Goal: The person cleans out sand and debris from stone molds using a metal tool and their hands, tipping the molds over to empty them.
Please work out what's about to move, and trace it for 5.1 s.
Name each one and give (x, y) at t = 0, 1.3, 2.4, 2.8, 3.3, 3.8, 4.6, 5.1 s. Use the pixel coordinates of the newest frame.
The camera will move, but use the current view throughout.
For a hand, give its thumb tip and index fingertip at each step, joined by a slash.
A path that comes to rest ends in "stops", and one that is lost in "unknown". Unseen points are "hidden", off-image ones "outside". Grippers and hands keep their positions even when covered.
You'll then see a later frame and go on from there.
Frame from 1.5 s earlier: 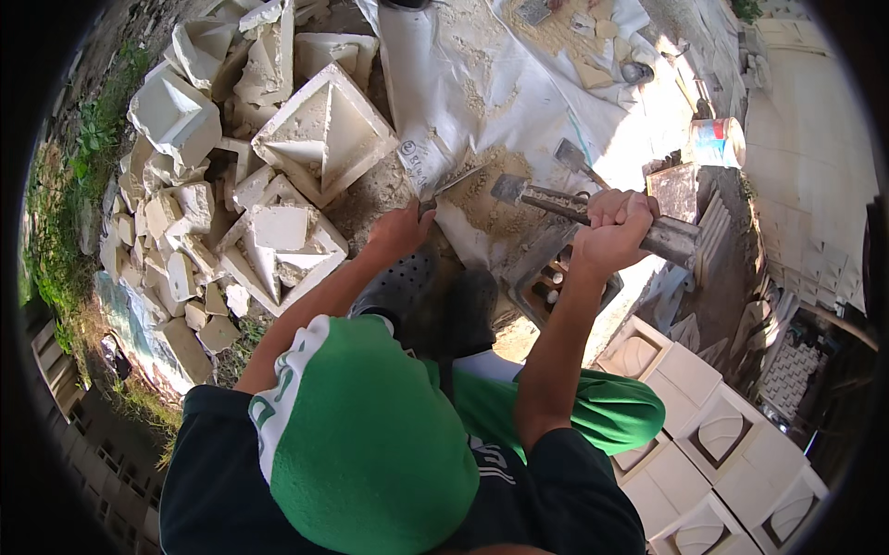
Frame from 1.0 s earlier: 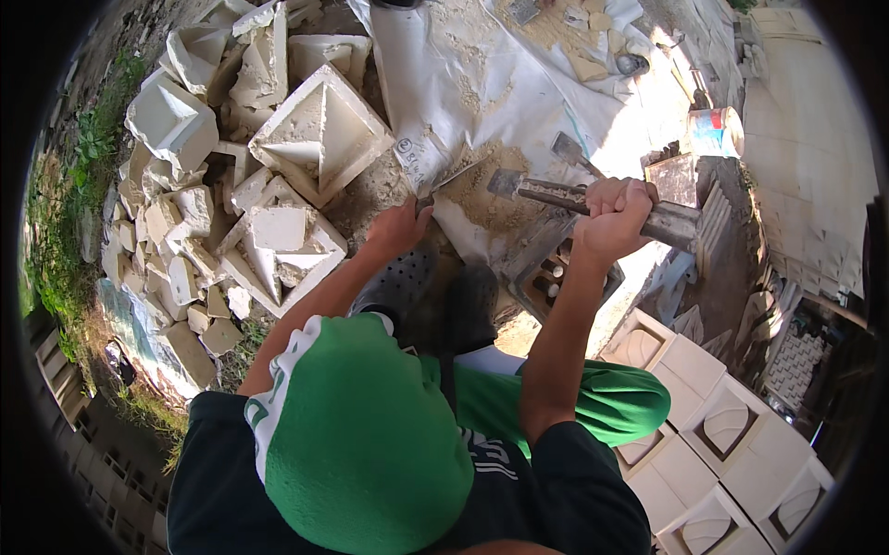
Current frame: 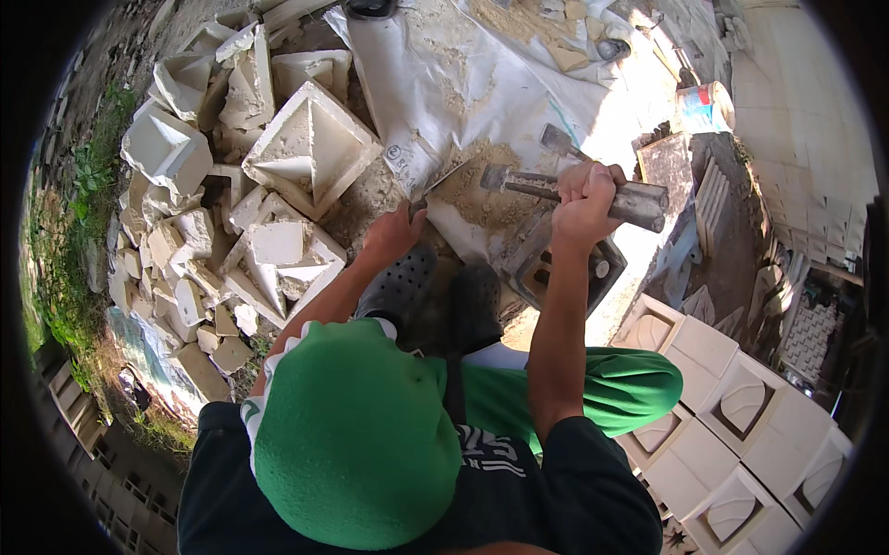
metal tamping hammer: (572, 193) (541, 188) (546, 190) (555, 196) (576, 202) (578, 193) (554, 197) (568, 248)
right hand: (595, 165)/(597, 189) (557, 162)/(561, 177) (560, 156)/(562, 172) (577, 172)/(580, 191) (598, 174)/(598, 195) (587, 161)/(587, 180) (562, 164)/(565, 177) (585, 232)/(581, 250)

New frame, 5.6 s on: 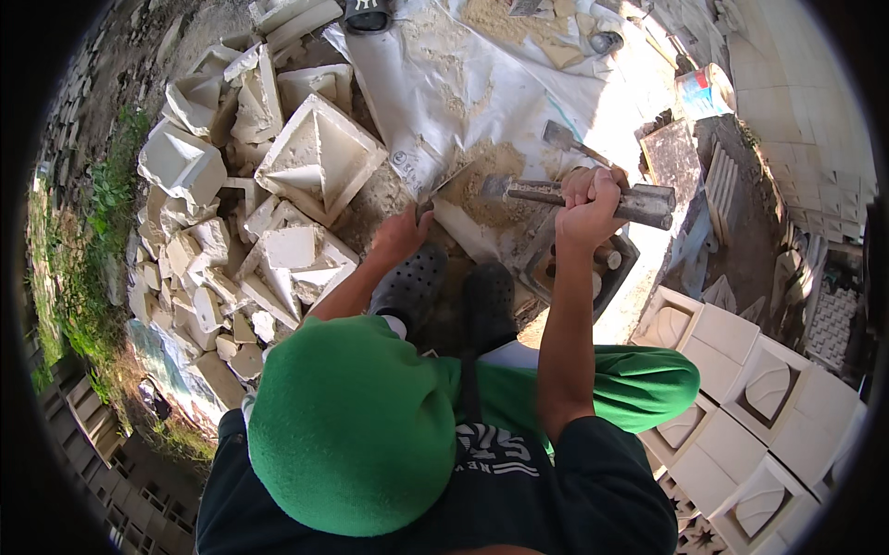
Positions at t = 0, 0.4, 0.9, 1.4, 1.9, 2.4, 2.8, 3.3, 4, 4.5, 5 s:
metal tamping hammer: (578, 197) (540, 194) (540, 191) (570, 188) (585, 204) (558, 189) (539, 182) (562, 191) (566, 222) (595, 263) (601, 266)
flat-bladed metal trowel: (432, 194) (433, 194) (436, 194) (433, 193) (435, 193) (434, 194) (434, 192) (431, 193) (431, 178) (445, 191) (413, 219)
left hand: (430, 215)/(412, 214) (431, 214)/(412, 212) (433, 219)/(416, 215) (428, 216)/(412, 213) (431, 214)/(412, 211) (431, 217)/(413, 213) (431, 215)/(415, 210) (428, 218)/(410, 213) (424, 201)/(407, 200) (438, 209)/(418, 212) (394, 220)/(399, 243)
right hand: (601, 170)/(601, 193) (549, 170)/(552, 191) (557, 169)/(558, 191) (580, 162)/(583, 182) (600, 177)/(602, 199) (579, 164)/(576, 187) (559, 154)/(559, 174) (571, 165)/(573, 184) (586, 205)/(579, 221) (642, 278)/(623, 288) (635, 270)/(619, 282)

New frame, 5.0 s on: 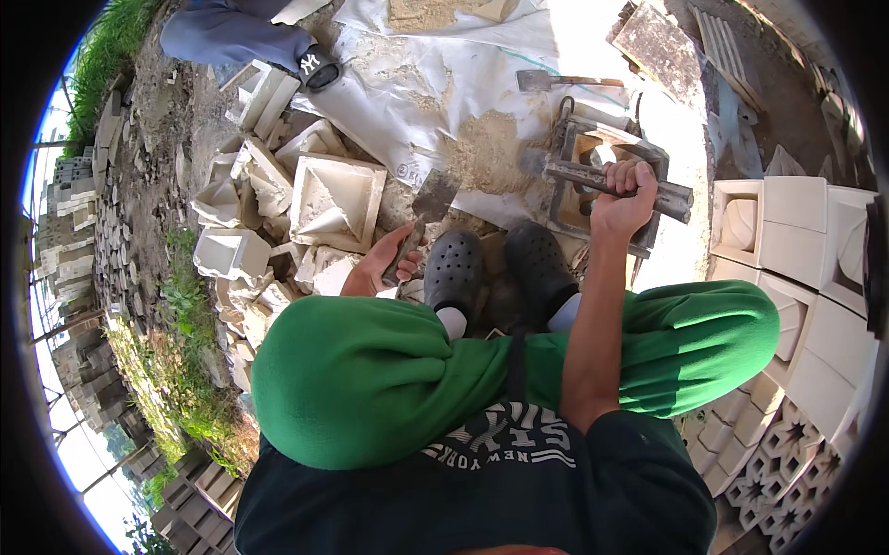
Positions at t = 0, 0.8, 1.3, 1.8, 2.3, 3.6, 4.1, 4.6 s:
metal tamping hammer: (606, 180) (600, 178) (592, 173) (582, 175) (582, 176) (577, 187) (580, 190) (555, 158)
flat-bladed metal trowel: (424, 216) (434, 206) (408, 166) stops
left hand: (412, 224)/(425, 242) (424, 211)/(437, 226) (417, 197)/(403, 199) (496, 172)/(476, 135) (492, 179)/(500, 163) (542, 176)/(547, 168) (477, 164)/(478, 156) (476, 167)/(473, 147)
right hand: (643, 168)/(634, 189) (639, 163)/(631, 183) (619, 149)/(617, 170) (619, 154)/(615, 178) (624, 160)/(622, 182) (595, 169)/(596, 194) (594, 166)/(596, 192) (575, 127)/(577, 149)

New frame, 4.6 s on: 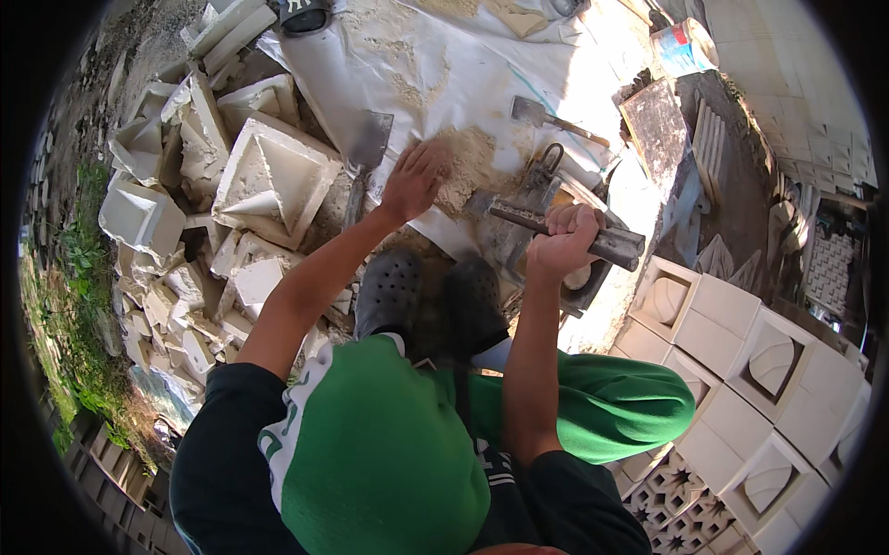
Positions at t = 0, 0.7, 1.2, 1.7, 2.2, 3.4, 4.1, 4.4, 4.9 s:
metal tamping hammer: (553, 228) (507, 189) (515, 183) (506, 183) (506, 177) (530, 208) (579, 248) (518, 203) (518, 195)
left hand: (438, 180)/(443, 158) (439, 206)/(426, 153) (442, 215)/(423, 152) (437, 224)/(422, 153) (426, 232)/(423, 157) (438, 157)/(445, 136) (442, 212)/(435, 158) (450, 222)/(432, 159) unknown
right hand: (585, 205)/(578, 228) (526, 158)/(525, 187) (535, 153)/(539, 178) (512, 152)/(520, 174) (510, 147)/(517, 172) (557, 182)/(553, 207) (632, 239)/(615, 265) (533, 175)/(535, 202) (524, 168)/(531, 193)

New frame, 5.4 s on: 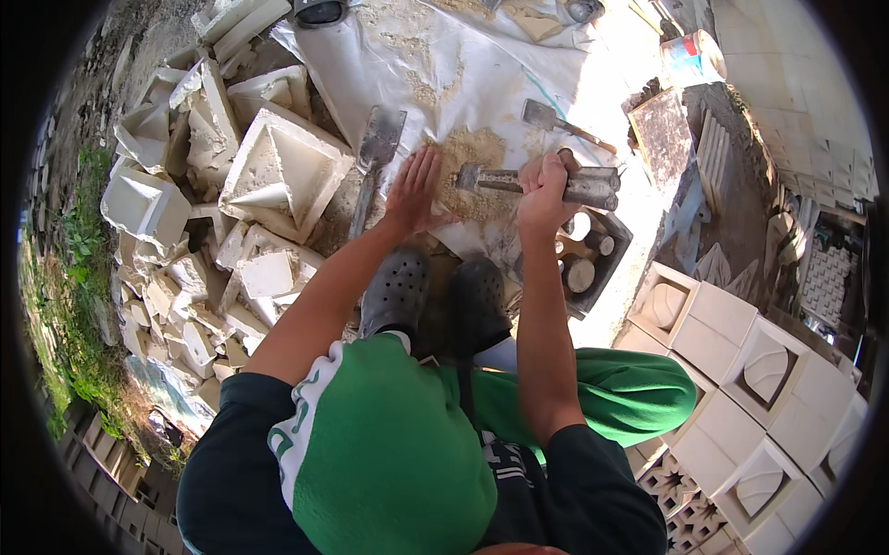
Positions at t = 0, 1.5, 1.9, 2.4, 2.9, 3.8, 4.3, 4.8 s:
metal tamping hammer: (536, 182) (562, 221) (571, 218) (533, 203) (532, 181) (565, 192) (567, 208) (534, 204)
right hand: (553, 158)/(553, 183) (586, 198)/(583, 226) (592, 190)/(587, 219) (556, 176)/(559, 200) (541, 156)/(546, 176) (568, 155)/(576, 188) (572, 170)/(577, 203) (551, 183)/(552, 211)

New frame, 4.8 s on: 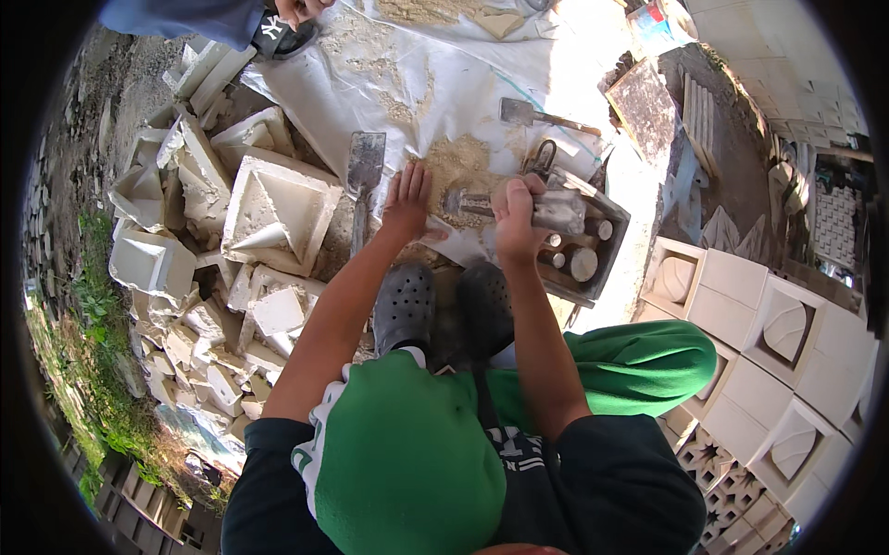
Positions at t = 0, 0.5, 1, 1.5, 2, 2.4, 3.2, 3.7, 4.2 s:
metal tamping hammer: (513, 207) (522, 194) (553, 224) (512, 196) (508, 149) (499, 140) (603, 261) (586, 273) (581, 270)
right hand: (526, 182)/(532, 211) (515, 175)/(523, 199) (539, 187)/(545, 216) (520, 165)/(531, 192) (501, 124)/(514, 147) (485, 117)/(493, 134) (643, 251)/(632, 274) (620, 259)/(612, 280) (615, 258)/(607, 281)

